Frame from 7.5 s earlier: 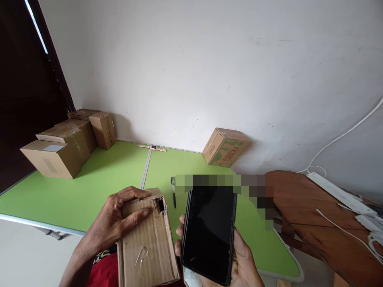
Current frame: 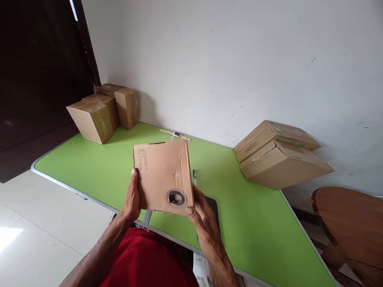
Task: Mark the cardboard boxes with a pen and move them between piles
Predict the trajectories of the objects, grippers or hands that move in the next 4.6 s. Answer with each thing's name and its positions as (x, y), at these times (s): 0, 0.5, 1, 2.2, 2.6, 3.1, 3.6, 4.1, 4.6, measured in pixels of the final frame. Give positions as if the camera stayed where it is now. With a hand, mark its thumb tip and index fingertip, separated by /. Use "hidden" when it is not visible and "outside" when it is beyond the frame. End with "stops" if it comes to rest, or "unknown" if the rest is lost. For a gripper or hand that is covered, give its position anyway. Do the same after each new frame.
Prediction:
pen: (194, 178) (194, 178) (194, 178) (196, 183) (226, 180) (202, 225) (200, 225) (217, 181) (186, 173)
cardboard box with round hole and white label: (163, 177) (181, 200) (166, 238) (165, 234) (168, 236) (169, 243) (169, 244) (168, 239) (168, 234)
left hand: (134, 167)/(147, 171) (115, 182)/(128, 178) (164, 203)/(165, 184) (156, 208)/(157, 185) (159, 223)/(158, 183) (159, 230)/(160, 184) (159, 230)/(160, 185) (157, 226)/(158, 186) (156, 221)/(157, 183)
right hand: (186, 205)/(187, 182) (200, 183)/(190, 175) (167, 197)/(164, 189) (193, 190)/(195, 193) (209, 178)/(211, 186) (180, 216)/(176, 210) (178, 220)/(173, 219) (200, 177)/(193, 184) (180, 177)/(184, 176)

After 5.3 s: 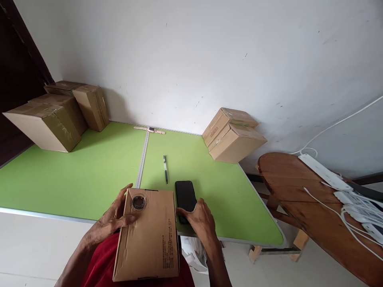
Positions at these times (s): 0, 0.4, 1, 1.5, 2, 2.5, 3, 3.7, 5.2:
black smartphone: (186, 201) (200, 204) (140, 223) (145, 217) (180, 217) (200, 218) (192, 197) (188, 200) (188, 200)
cardboard box with round hole and white label: (148, 234) (146, 233) (129, 239) (131, 240) (137, 235) (148, 232) (151, 231) (150, 230) (253, 167)
left hand: (134, 213)/(131, 184) (132, 209)/(129, 182) (133, 216)/(132, 184) (135, 217)/(132, 182) (136, 216)/(134, 181) (139, 213)/(133, 182) (137, 211)/(131, 183) (136, 210)/(132, 183) (235, 172)/(233, 168)
right hand: (179, 207)/(190, 201) (194, 205)/(189, 202) (165, 204)/(134, 221) (172, 207)/(143, 217) unknown

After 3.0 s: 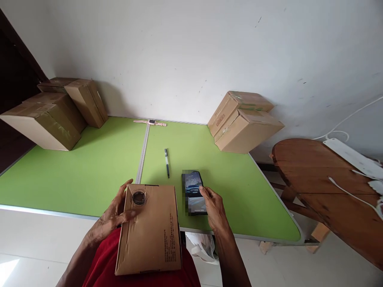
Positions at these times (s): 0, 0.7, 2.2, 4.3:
cardboard box with round hole and white label: (150, 229) (149, 228) (265, 158) hidden
taped cardboard box with corner hole: (41, 124) (41, 124) hidden (61, 138)
left hand: (134, 209)/(130, 180) (133, 209)/(131, 181) (244, 164)/(242, 160) (83, 147)/(34, 139)
right hand: (200, 185)/(205, 198) (188, 196)/(188, 193) (280, 164)/(282, 162) (124, 171)/(127, 169)

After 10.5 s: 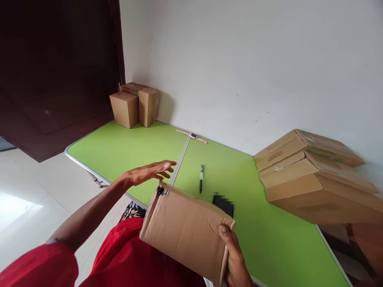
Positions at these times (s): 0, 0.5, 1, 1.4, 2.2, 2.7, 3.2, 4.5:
pen: (201, 179) (201, 179) (201, 179) (201, 179) (201, 179) (244, 188) (239, 230) (200, 175)
taped cardboard box with corner hole: (187, 233) (173, 230) (171, 232) (174, 223) (173, 224) (171, 226) (170, 229) (169, 220)
left hand: (170, 163)/(179, 165) (178, 183)/(177, 170) (212, 204)/(201, 189) (203, 200)/(193, 194) (191, 200)/(194, 188) (183, 208)/(195, 196) (183, 206)/(193, 189) (180, 206)/(191, 188)
right hand: (220, 221)/(210, 212) (192, 248)/(193, 242) (205, 213)/(205, 205) (199, 200)/(195, 192) (206, 179)/(206, 186) (218, 179)/(213, 183) (204, 205)/(201, 202) (193, 179)/(198, 178)

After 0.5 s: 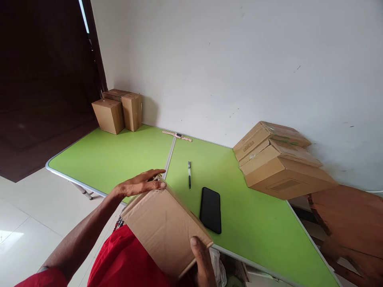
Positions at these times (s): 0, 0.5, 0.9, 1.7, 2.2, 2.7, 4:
pen: (190, 175) (190, 175) (190, 175) (190, 175) (224, 179) (221, 216) (188, 173)
taped cardboard box with corner hole: (166, 229) (163, 230) (165, 222) (164, 223) (163, 225) (162, 228) (161, 220)
left hand: (166, 182)/(165, 171) (196, 197)/(188, 186) (189, 194)/(181, 191) (179, 196)/(182, 186) (173, 206)/(183, 193) (172, 204)/(181, 187) (170, 204)/(179, 186)
right hand: (186, 243)/(186, 238) (192, 207)/(192, 200) (186, 195)/(183, 189) (192, 176)/(194, 182) (202, 174)/(199, 178) (191, 200)/(188, 197) (182, 178)/(186, 176)

